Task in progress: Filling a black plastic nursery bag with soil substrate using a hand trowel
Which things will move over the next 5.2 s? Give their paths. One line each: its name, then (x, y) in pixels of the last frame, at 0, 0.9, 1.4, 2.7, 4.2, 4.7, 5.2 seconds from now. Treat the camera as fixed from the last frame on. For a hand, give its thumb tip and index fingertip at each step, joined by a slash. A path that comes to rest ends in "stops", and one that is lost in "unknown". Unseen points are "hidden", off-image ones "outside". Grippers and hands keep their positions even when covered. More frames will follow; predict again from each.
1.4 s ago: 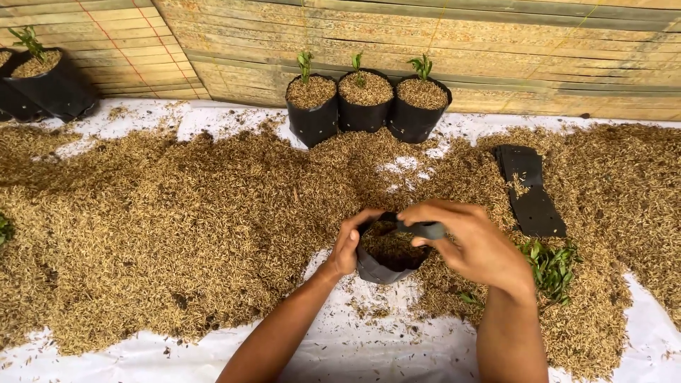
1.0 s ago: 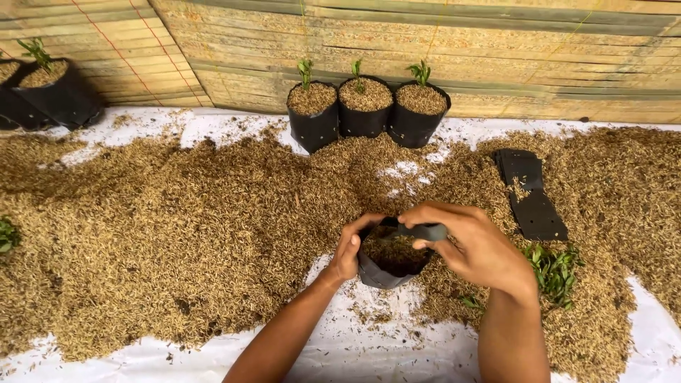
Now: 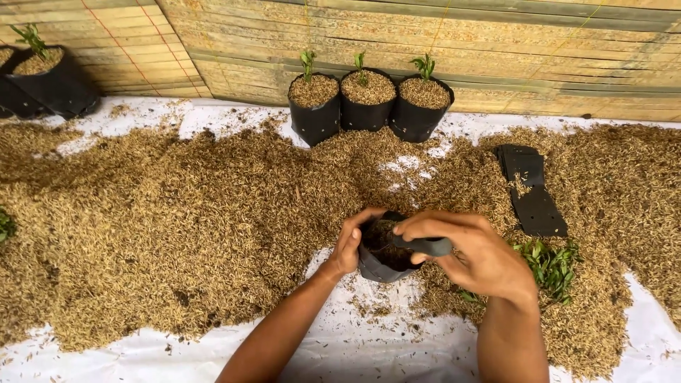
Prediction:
dark hand trowel: (410, 242) (421, 243) (480, 205) (376, 129) (450, 147) (461, 154) (460, 162)
right hand: (430, 247)/(397, 243) (443, 242)/(415, 237) (481, 214)/(487, 196) (365, 133)/(362, 124) (455, 156)/(453, 142) (483, 177)/(479, 146) (492, 169)/(482, 168)

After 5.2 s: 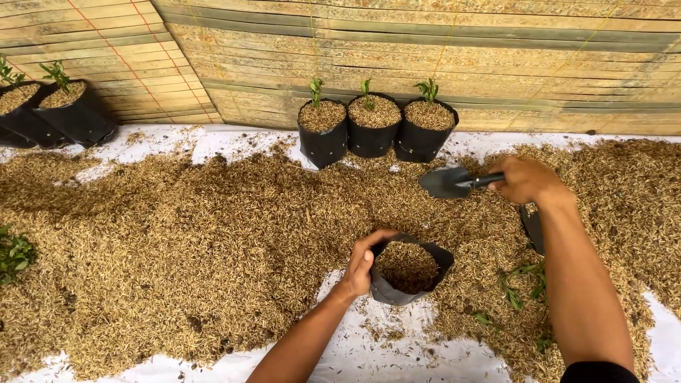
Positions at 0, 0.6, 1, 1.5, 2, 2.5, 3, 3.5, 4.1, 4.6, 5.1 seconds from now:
dark hand trowel: (466, 182) (421, 175) (431, 171) (471, 226) (444, 266) (448, 271) (459, 273) (476, 266) (430, 249) (449, 269) (463, 264)
left hand: (368, 254)/(402, 238) (370, 250)/(406, 234) (369, 251)/(404, 236) (367, 258)/(399, 239) (368, 257)/(402, 241) (370, 259)/(404, 241) (370, 259)/(404, 240) (370, 257)/(404, 239) (370, 249)/(414, 236) (372, 251)/(413, 237) (395, 244)/(410, 234)
right hand: (498, 188)/(489, 187) (430, 180)/(421, 178) (444, 177)/(439, 175) (484, 230)/(483, 219) (459, 271)/(468, 257) (464, 275)/(475, 261) (474, 276)/(487, 263) (493, 271)/(502, 259) (429, 271)/(424, 248) (450, 283)/(445, 260) (459, 285)/(459, 262)

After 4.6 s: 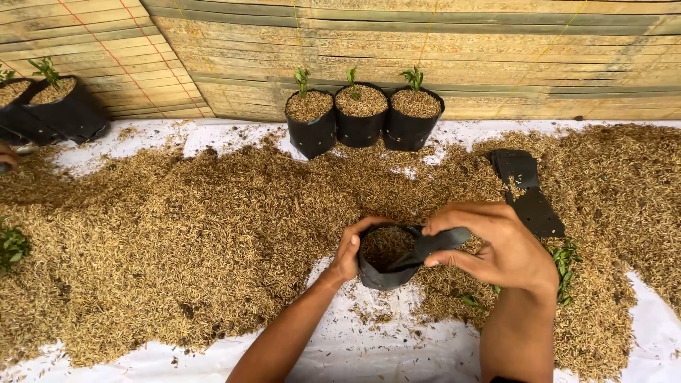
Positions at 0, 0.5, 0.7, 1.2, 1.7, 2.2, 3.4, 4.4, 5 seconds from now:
dark hand trowel: (428, 247) (440, 241) (428, 232) (399, 235) (407, 233) (401, 235) (410, 239) (413, 230) (420, 240)
left hand: (357, 235)/(399, 221) (381, 229)/(396, 219) (383, 228)/(387, 228) (374, 229)/(374, 232) (384, 228)/(389, 238) (380, 230)/(381, 243) (387, 222)/(376, 245) (384, 217)/(378, 237) (390, 222)/(380, 235)
right hand: (429, 261)/(424, 239) (436, 262)/(436, 240) (428, 256)/(428, 228) (397, 242)/(386, 232) (410, 243)/(399, 232) (400, 243)/(383, 234) (404, 253)/(395, 230) (409, 243)/(393, 227) (414, 253)/(397, 238)

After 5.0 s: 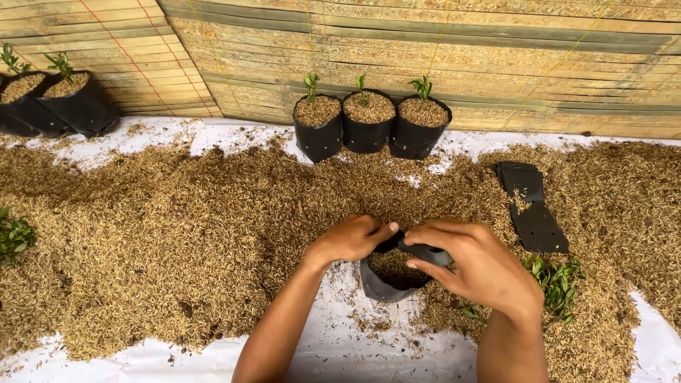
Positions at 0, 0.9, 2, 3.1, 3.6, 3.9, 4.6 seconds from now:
dark hand trowel: (420, 251) (429, 254) (404, 246) (407, 237) (426, 231) (406, 230) (409, 238)
open black plastic nursery bag: (394, 268) (389, 269) (378, 257) (392, 258) stops
left hand: (391, 230)/(381, 243) (388, 236)/(389, 243) (367, 226)/(363, 234) (377, 224)/(381, 237) (375, 235)/(382, 232) (370, 232)/(379, 223) (382, 224)/(381, 239)
right hand: (414, 264)/(398, 247) (423, 271)/(421, 250) (414, 259)/(395, 243) (416, 247)/(393, 230) (428, 239)/(411, 224) (416, 239)/(394, 231) (416, 248)/(389, 238)

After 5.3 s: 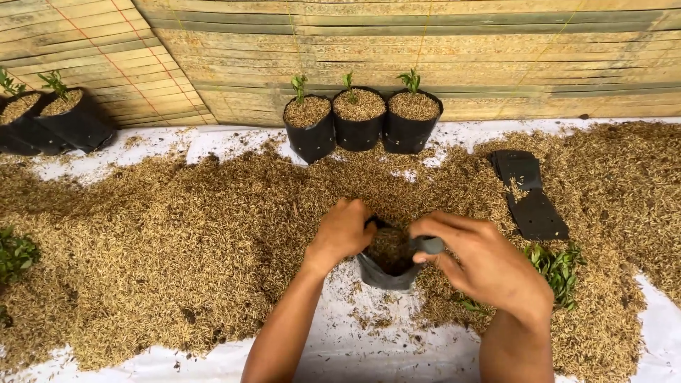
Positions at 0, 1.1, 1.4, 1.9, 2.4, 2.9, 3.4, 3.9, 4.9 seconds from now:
dark hand trowel: (421, 247) (401, 244) (400, 247) (419, 247) (413, 243) (413, 254) (411, 247) (410, 264) (407, 248)
open black plastic nursery bag: (389, 255) (390, 259) (391, 259) (389, 259) (397, 262) (396, 265) (398, 264) (394, 269) (389, 261)
left hand: (371, 229)/(371, 231) (384, 227)/(389, 236) (390, 230)/(393, 237) (381, 227)/(381, 236) (384, 233)/(390, 242) (390, 227)/(398, 231) (388, 230)/(393, 236) (402, 229)/(412, 235) (384, 232)/(391, 235)
right hand: (431, 250)/(409, 246) (409, 252)/(380, 247) (413, 257)/(378, 248) (420, 253)/(405, 244) (425, 252)/(395, 244) (427, 260)/(392, 254) (424, 251)/(392, 247) (406, 265)/(389, 264) (420, 254)/(391, 249)

